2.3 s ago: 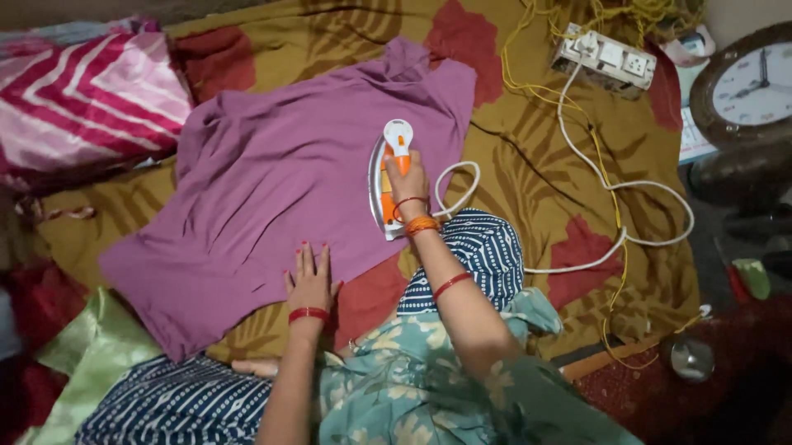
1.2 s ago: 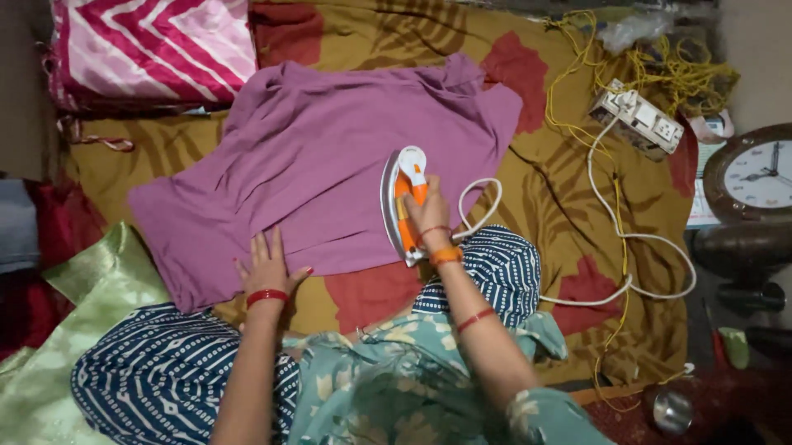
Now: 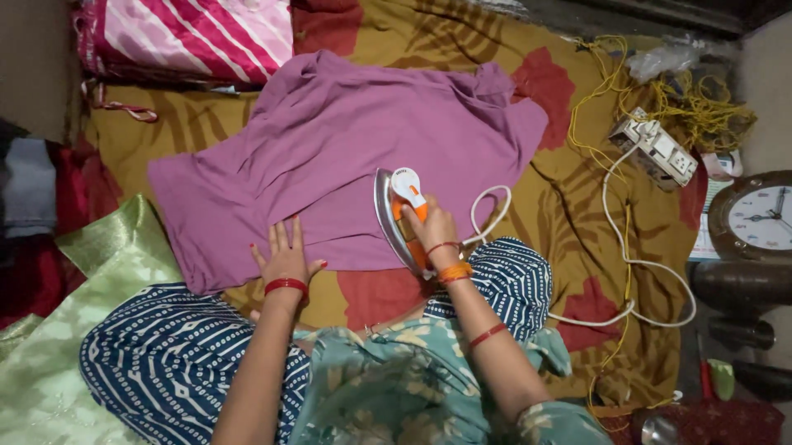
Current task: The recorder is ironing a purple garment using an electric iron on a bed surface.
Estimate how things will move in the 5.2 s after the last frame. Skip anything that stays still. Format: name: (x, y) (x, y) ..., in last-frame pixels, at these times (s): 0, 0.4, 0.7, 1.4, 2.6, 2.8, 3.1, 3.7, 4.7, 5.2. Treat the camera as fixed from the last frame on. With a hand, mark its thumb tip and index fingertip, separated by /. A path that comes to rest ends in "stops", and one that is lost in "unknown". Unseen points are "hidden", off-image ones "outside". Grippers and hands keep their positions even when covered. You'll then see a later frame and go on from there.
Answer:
orange and white electric iron: (406, 221) (396, 207) (383, 227) (364, 227) (354, 226) (353, 225) (371, 242) (386, 223) (428, 217) (442, 186)
left hand: (326, 264)/(294, 215) (319, 247)/(300, 221) (306, 249)/(273, 214) (306, 254)/(273, 215) (308, 257)/(274, 218) (308, 257)/(276, 219) (311, 258)/(278, 219) stops
right hand: (403, 207)/(420, 199) (397, 193)/(411, 183) (387, 226)/(401, 208) (366, 226)/(380, 206) (367, 224)/(372, 209) (365, 223)/(372, 209) (383, 241)/(392, 231) (400, 221)/(409, 208) (440, 212)/(452, 205) (454, 178)/(465, 174)

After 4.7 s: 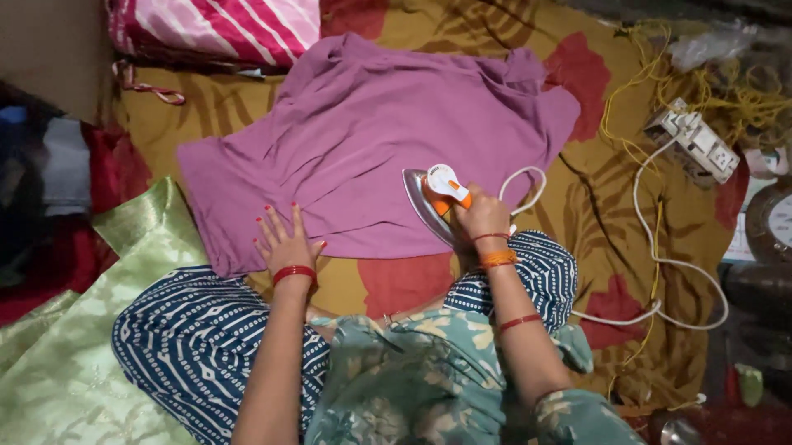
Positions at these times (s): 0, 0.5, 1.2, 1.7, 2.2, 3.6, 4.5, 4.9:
orange and white electric iron: (442, 205) (457, 174) (477, 161) (438, 225) (435, 200) (422, 227) (449, 216) (459, 172)
left hand: (325, 244)/(293, 202) (325, 243)/(295, 201) (325, 245)/(295, 206) (319, 252)/(272, 206) (313, 257)/(281, 202) (323, 240)/(300, 207) (324, 244)/(299, 202) (324, 241)/(300, 199)
right hand: (454, 201)/(467, 193) (470, 166)/(482, 162) (493, 157)/(505, 158) (454, 221)/(461, 209) (446, 192)/(449, 180) (428, 230)/(438, 208) (451, 204)/(474, 204) (459, 154)/(479, 157)

